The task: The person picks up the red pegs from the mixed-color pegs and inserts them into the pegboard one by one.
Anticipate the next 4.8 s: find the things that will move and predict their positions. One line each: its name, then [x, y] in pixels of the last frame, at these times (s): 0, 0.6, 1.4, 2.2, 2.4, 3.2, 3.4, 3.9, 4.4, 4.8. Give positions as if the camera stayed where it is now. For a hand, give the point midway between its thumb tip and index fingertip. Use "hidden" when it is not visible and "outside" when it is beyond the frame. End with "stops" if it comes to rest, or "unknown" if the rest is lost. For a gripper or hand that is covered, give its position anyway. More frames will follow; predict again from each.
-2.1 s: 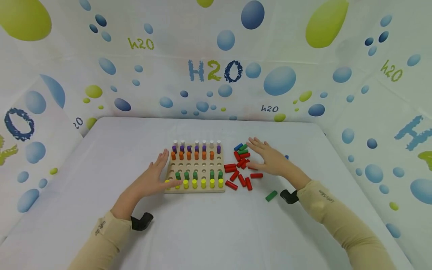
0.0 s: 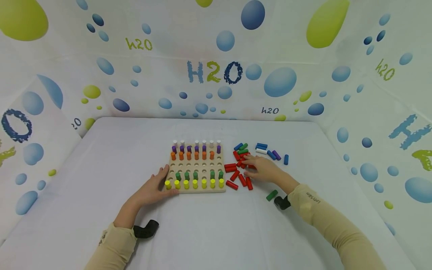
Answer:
red wooden peg: [244, 166] [244, 168] [244, 171] [244, 172] [244, 172] [245, 170] [246, 168] [244, 164] [242, 160] [240, 157]
right hand: [238, 169] [239, 171] [239, 174] [239, 176] [239, 176] [239, 173] [239, 172] [237, 167] [235, 162] [232, 159]

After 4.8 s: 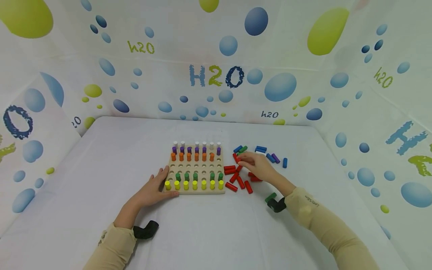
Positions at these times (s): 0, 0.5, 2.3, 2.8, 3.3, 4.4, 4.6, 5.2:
red wooden peg: [240, 159] [237, 157] [213, 150] [206, 148] [197, 149] [179, 152] [176, 153] [175, 155]
right hand: [232, 161] [229, 159] [205, 152] [198, 150] [190, 151] [173, 154] [170, 156] [167, 158]

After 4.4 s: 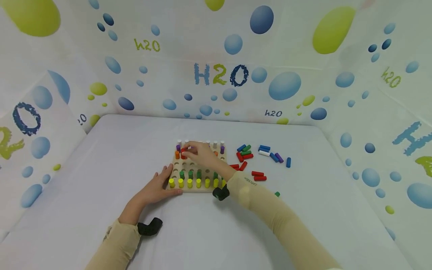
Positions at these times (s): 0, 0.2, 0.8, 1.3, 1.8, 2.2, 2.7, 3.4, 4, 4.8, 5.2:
red wooden peg: [184, 150] [180, 151] [179, 154] [177, 156] [176, 158] [175, 159] stops
right hand: [177, 152] [174, 154] [172, 156] [170, 158] [170, 161] [170, 161] [170, 161] [177, 159] [184, 158] [194, 157] [200, 156]

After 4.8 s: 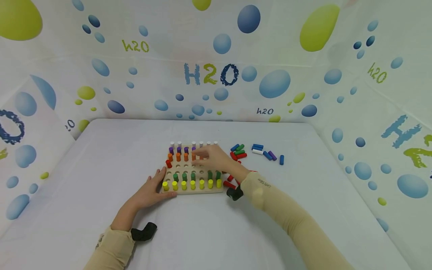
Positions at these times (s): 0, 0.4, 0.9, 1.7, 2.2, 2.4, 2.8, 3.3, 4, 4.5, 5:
right hand: [187, 158] [192, 157] [200, 156] [216, 154] [225, 153] [229, 154] [231, 154] [233, 157] [235, 161] stops

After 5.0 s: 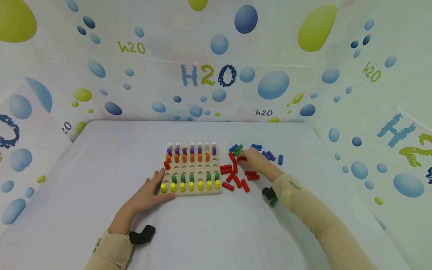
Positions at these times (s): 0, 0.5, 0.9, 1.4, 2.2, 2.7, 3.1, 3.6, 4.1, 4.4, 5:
red wooden peg: [241, 158] [241, 154] [243, 151] [239, 150] [230, 149] [222, 149] [214, 149] [204, 149] [195, 150] [190, 151] [182, 155]
right hand: [232, 161] [234, 156] [235, 152] [231, 151] [223, 150] [215, 150] [207, 150] [197, 151] [187, 153] [182, 153] [175, 157]

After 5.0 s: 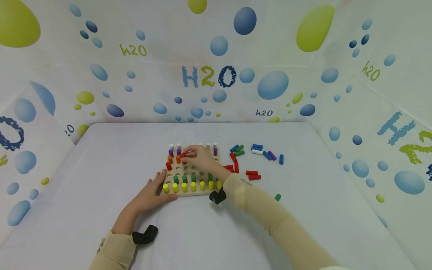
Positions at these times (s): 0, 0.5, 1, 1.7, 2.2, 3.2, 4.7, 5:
red wooden peg: [183, 155] [178, 158] [179, 161] [177, 162] stops
right hand: [176, 157] [172, 160] [172, 162] [170, 165] [170, 166] [177, 161] [213, 156] [221, 157]

